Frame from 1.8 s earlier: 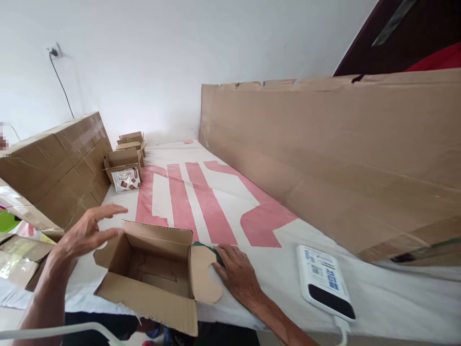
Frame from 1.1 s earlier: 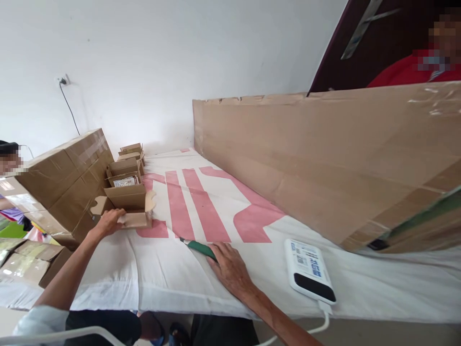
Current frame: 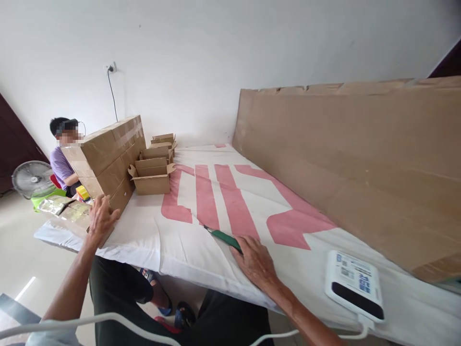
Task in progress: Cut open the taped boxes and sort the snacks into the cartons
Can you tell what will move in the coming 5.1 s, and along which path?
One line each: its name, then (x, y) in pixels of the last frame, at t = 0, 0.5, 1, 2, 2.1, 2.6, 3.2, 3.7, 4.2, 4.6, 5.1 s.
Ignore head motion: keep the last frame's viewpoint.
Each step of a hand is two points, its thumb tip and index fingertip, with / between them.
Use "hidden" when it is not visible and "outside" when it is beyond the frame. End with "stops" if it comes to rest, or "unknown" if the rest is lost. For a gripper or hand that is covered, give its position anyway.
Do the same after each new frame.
green utility knife: (225, 238) (222, 235) (222, 235) (222, 233) (223, 233) (223, 234) (203, 231) (198, 226) (193, 212) (157, 220) (153, 220)
small taped cardboard box: (79, 219) (89, 222) (113, 226) (140, 228) (146, 230) (154, 234) (155, 234) (163, 235) (169, 236) (170, 239) (171, 240)
left hand: (117, 209)/(112, 196) (99, 219)/(89, 213) (127, 232)/(119, 219) (124, 219)/(114, 211) (131, 222)/(121, 212) (129, 221)/(128, 216) (127, 222)/(128, 218) (137, 229)/(138, 221) (141, 232)/(143, 222) (142, 235)/(145, 226) (142, 236)/(146, 225)
right hand: (233, 246)/(230, 239) (232, 242)/(230, 238) (232, 243)/(230, 238) (231, 240)/(230, 237) (231, 240)/(230, 237) (233, 242)/(231, 238) (207, 237)/(207, 238) (196, 233)/(197, 234) (203, 217)/(201, 219) (168, 220)/(167, 222) (163, 218)/(166, 222)

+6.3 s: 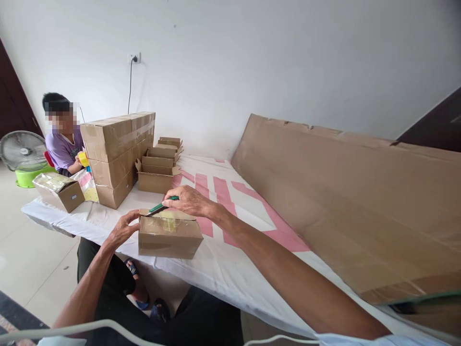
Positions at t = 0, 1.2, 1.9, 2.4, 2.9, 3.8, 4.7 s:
green utility knife: (160, 207) (211, 209) (212, 238) (232, 250) stops
left hand: (147, 224)/(148, 215) (146, 222)/(146, 213) (145, 237)/(144, 200) (145, 235)/(148, 203) (152, 224)/(149, 202) (146, 232)/(141, 211) (147, 241)/(144, 236)
right hand: (164, 203)/(166, 209) (214, 205)/(218, 213) (215, 246)/(214, 244) (191, 222)/(195, 209) (195, 216)/(191, 208) (194, 227)/(194, 220) (187, 232)/(185, 231)

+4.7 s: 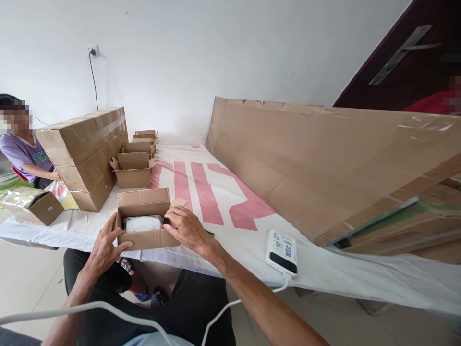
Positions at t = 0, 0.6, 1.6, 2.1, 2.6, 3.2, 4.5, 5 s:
pink and white soft pack: (143, 224) (143, 224) (139, 226) (140, 226) (144, 213) (137, 207) (142, 184) (141, 186)
left hand: (129, 241)/(126, 237) (130, 240)/(127, 235) (131, 243)/(128, 237) (131, 243)/(128, 237) (132, 239)/(126, 236) (133, 222)/(124, 190) (137, 196)/(133, 183) (136, 200)/(134, 186)
right hand: (165, 224)/(163, 223) (152, 232)/(147, 222) (148, 227)/(140, 227) (149, 231)/(138, 224) (150, 214)/(136, 199) (139, 196)/(131, 187) (156, 177)/(149, 179) (156, 175)/(150, 185)

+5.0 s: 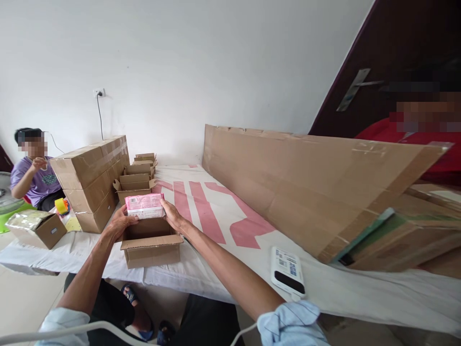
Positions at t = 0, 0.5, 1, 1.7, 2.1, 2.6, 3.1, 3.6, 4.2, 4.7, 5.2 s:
green utility knife: (194, 245) (194, 245) (194, 245) (194, 245) (194, 245) (194, 245) (197, 234) stops
pink and white soft pack: (145, 206) (145, 206) (145, 205) (133, 199) (119, 174) (130, 201) (138, 203) (138, 208) (140, 204) (141, 198) (141, 195)
left hand: (141, 219)/(138, 206) (137, 223)/(139, 205) (139, 221)/(138, 204) (122, 209)/(126, 187) (115, 187)/(103, 166) (126, 206)/(122, 194) (131, 211)/(133, 200) (134, 214)/(134, 206) (135, 209)/(139, 199) (137, 203)/(141, 193) (139, 190)/(138, 191)
right hand: (158, 195)/(153, 204) (160, 195)/(152, 205) (161, 195)/(151, 201) (148, 207)/(144, 180) (165, 210)/(166, 194) (170, 234)/(167, 227) (201, 243)/(200, 237) (206, 253)/(206, 250) (207, 256)/(206, 251) (207, 256)/(206, 250) (205, 252)/(204, 251)

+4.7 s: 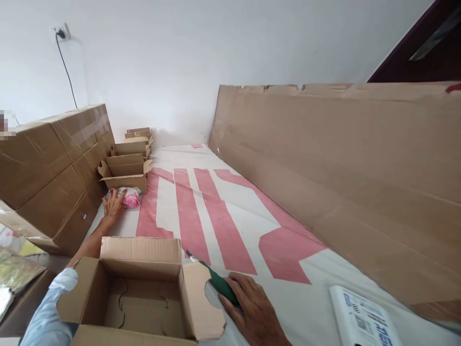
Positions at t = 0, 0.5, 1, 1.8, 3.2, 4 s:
green utility knife: (218, 282) (218, 288) (221, 297) (220, 296) (213, 298) (214, 304)
small taped cardboard box: (140, 298) (140, 298) (139, 302) (109, 211) (108, 209) (110, 212)
left hand: (122, 205)/(127, 191) (118, 198)/(120, 195) outside/(135, 290) (105, 233)/(114, 222) (108, 239)/(111, 226) (118, 243)/(109, 212)
right hand: (222, 293)/(220, 282) (220, 289)/(218, 282) (216, 286)/(216, 283) (213, 281)/(215, 280) (208, 278)/(211, 278) (210, 283)/(213, 283)

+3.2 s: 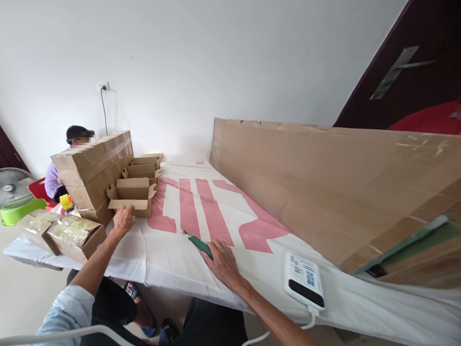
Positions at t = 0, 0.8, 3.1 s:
heavily taped cardboard box: (76, 237) (76, 237) (144, 252)
left hand: (132, 217)/(134, 209) (139, 221)/(134, 200) (113, 244)/(119, 236)

